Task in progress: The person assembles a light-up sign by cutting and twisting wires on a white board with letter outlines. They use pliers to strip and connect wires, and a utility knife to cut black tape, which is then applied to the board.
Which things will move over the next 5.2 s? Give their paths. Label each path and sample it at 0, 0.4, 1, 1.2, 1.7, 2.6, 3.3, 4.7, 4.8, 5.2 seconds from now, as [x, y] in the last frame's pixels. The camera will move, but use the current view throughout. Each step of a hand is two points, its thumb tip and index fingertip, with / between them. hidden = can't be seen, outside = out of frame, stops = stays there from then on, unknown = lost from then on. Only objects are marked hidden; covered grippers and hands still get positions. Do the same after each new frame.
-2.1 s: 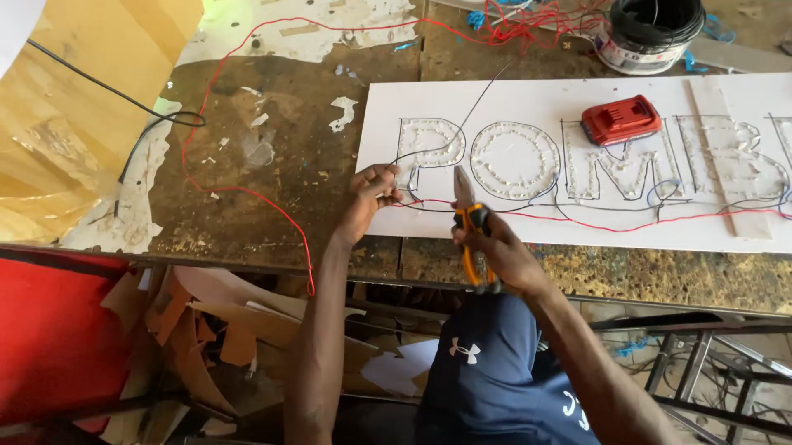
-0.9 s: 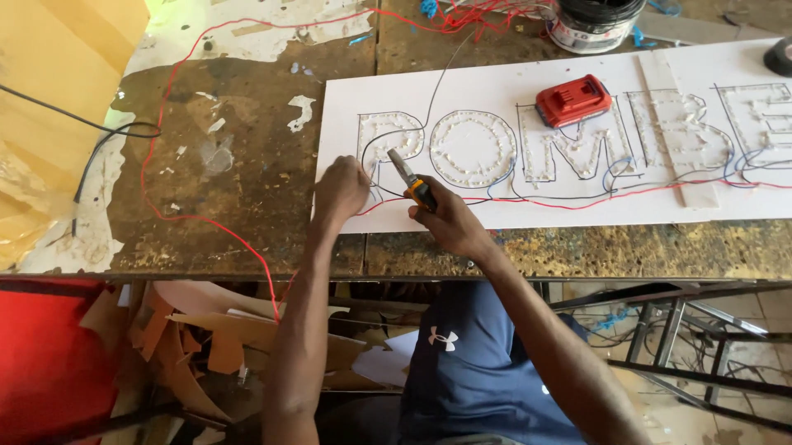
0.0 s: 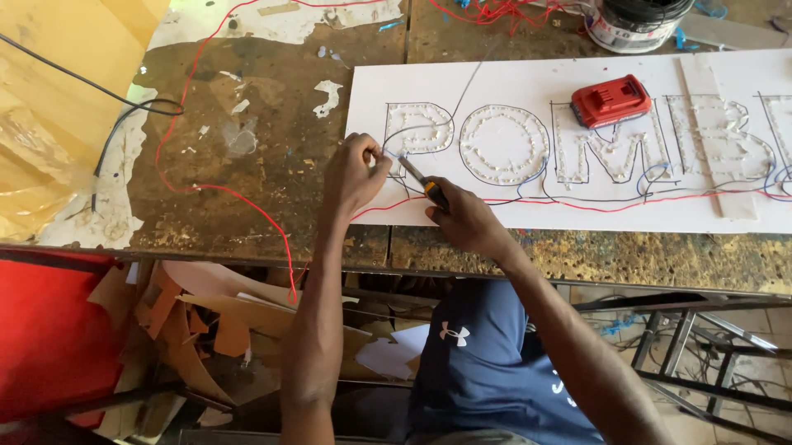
orange and black pliers: [432, 189] [426, 203] [380, 231] [376, 234] [377, 214] [419, 194] [447, 205] [457, 233] stops
thin black wire: [427, 125] [404, 127] [405, 128] [403, 129] [408, 131] [416, 109] [424, 126] [398, 118] [396, 121] [410, 125]
left hand: [386, 164]/[378, 163] [367, 171]/[367, 169] [365, 148]/[363, 170] [368, 149]/[365, 172] [377, 151]/[375, 173] [376, 140]/[382, 145] [388, 145]/[391, 140] [380, 164]/[381, 168] [380, 164]/[383, 167] [397, 175]/[401, 175]
right hand: [427, 213]/[427, 183] [420, 213]/[417, 184] [378, 242]/[374, 222] [373, 244]/[371, 227] [368, 219]/[369, 205] [389, 207]/[393, 188] [449, 225]/[431, 189] [391, 211]/[393, 179] [392, 194]/[391, 190] [431, 183]/[431, 183]

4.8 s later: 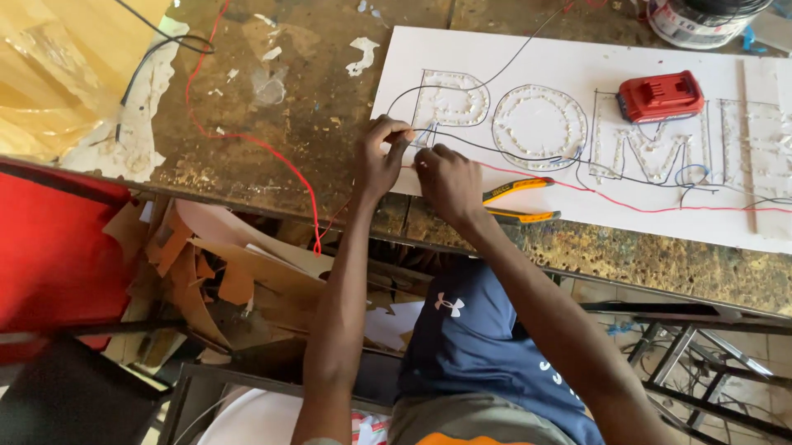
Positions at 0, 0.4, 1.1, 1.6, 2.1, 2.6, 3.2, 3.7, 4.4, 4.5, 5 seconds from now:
thin black wire: [436, 87] [449, 94] [436, 93] [441, 87] [446, 88] [440, 91] [438, 91] [438, 89] [442, 98] [444, 100] [440, 89]
left hand: [412, 130]/[414, 134] [428, 143]/[433, 144] [417, 149]/[419, 142] [423, 143]/[425, 134] [425, 142]/[433, 137] [417, 131]/[422, 134] [414, 135]/[422, 135] [420, 139]/[426, 140] [415, 141]/[419, 142] [417, 144]/[422, 146] [421, 142]/[427, 140]
right hand: [418, 164]/[417, 160] [460, 158]/[460, 158] [432, 132]/[429, 133] [433, 122]/[434, 124] [438, 128]/[435, 129] [429, 147]/[430, 138] [423, 136]/[422, 139] [438, 126]/[438, 130] [425, 139]/[418, 138] [425, 139]/[424, 145] [431, 123]/[432, 130]

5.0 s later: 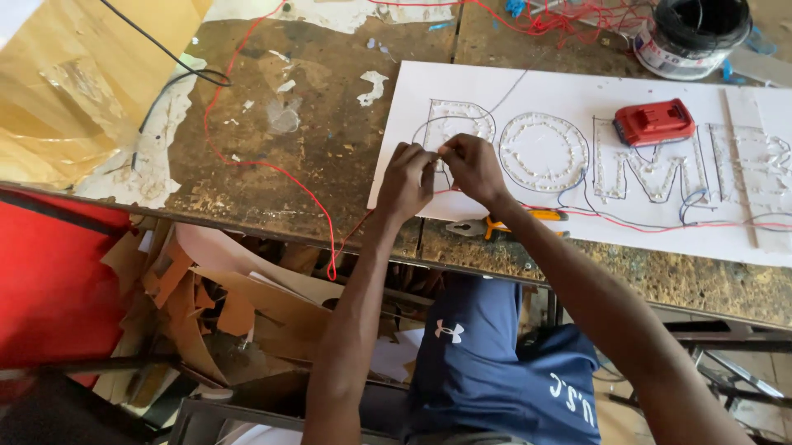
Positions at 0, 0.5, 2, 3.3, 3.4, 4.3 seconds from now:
right hand: [441, 148]/[442, 154] [442, 161]/[434, 150] [456, 147]/[448, 160] [444, 153]/[448, 163] [443, 154]/[442, 160] [451, 162]/[441, 173]

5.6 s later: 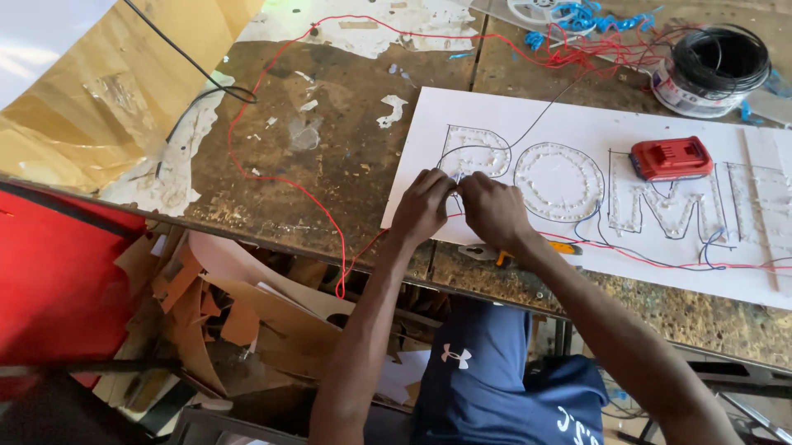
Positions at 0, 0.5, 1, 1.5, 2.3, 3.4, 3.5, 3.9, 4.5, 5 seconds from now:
orange and black pliers: [509, 255] [509, 255] [509, 255] [509, 255] [509, 255] [545, 190] [534, 168] [522, 128] [514, 120] [569, 139]
thin black wire: [474, 146] [471, 143] [469, 140] [468, 144] [500, 136] stops
long red wire: [230, 130] [230, 130] [230, 130] [230, 130] [230, 130] [230, 130] [230, 130] [272, 69] [285, 53] [273, 72]
left hand: [451, 188]/[455, 191] [449, 185]/[454, 188] [447, 184]/[452, 185] [450, 187]/[453, 188] [447, 228]/[467, 207] [456, 71]/[453, 70] [448, 46]/[452, 41] [441, 76]/[452, 64] [454, 52]/[464, 45] [444, 9]/outside
right hand: [465, 190]/[469, 196] [461, 182]/[469, 195] [460, 174]/[461, 189] [460, 187]/[465, 194] [534, 288]/[521, 246] [558, 208]/[533, 178] [548, 180]/[522, 156] [529, 136]/[510, 126] [516, 117]/[507, 112] [592, 131]/[568, 129]

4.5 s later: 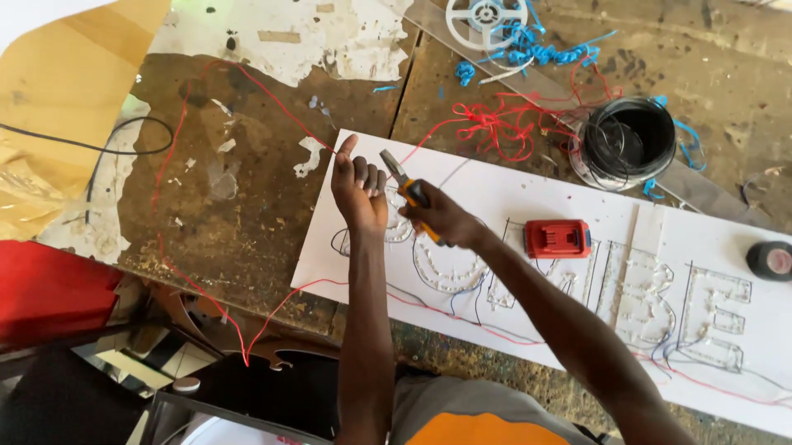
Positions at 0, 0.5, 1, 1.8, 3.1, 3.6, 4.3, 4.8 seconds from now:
orange and black pliers: [413, 195] [455, 229] [564, 293] [547, 260] [534, 191] [523, 214] [528, 217] [550, 204]
thin black wire: [452, 174] [452, 174] [452, 174] [380, 180] [386, 191] [381, 183] [389, 202] [375, 196]
long red wire: [173, 142] [212, 131] stops
left hand: [338, 153]/[354, 135] [314, 129]/[261, 122] [540, 212]/[537, 191] [363, 184]/[350, 175] [396, 204]/[406, 189] [487, 179]/[500, 170] [373, 196]/[383, 186] [353, 191]/[362, 179]
right hand: [402, 214]/[398, 202] [454, 252]/[450, 226] [558, 301]/[549, 277] [550, 262]/[539, 242] [520, 196]/[526, 176] [512, 224]/[519, 194] [516, 227]/[523, 201] [535, 208]/[538, 197]

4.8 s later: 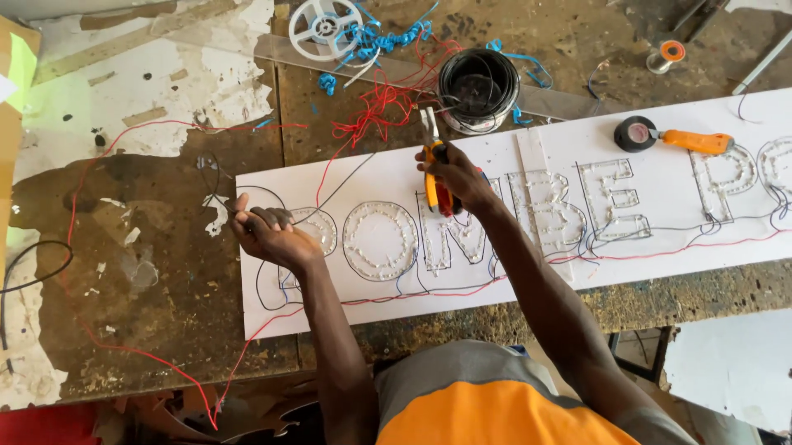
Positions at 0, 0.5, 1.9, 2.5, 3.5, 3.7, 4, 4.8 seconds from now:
orange and black pliers: [436, 158] [431, 151] [443, 159] [433, 212] [496, 239] [548, 240] [601, 240] [628, 248]
thin black wire: [278, 213] [279, 222] [261, 208] stops
left hand: [241, 213]/[245, 198] [237, 224]/[239, 212] [207, 206]/[201, 195] [165, 174]/[130, 187] [483, 266]/[492, 259] [528, 255]/[538, 256] [586, 245]/[594, 245] [615, 160]/[635, 144]
right hand: [420, 166]/[420, 156] [413, 160]/[416, 150] [427, 156]/[422, 147] [420, 222]/[408, 198] [485, 238]/[482, 217] [544, 235]/[544, 215] [585, 241]/[615, 230] [601, 250]/[642, 248]

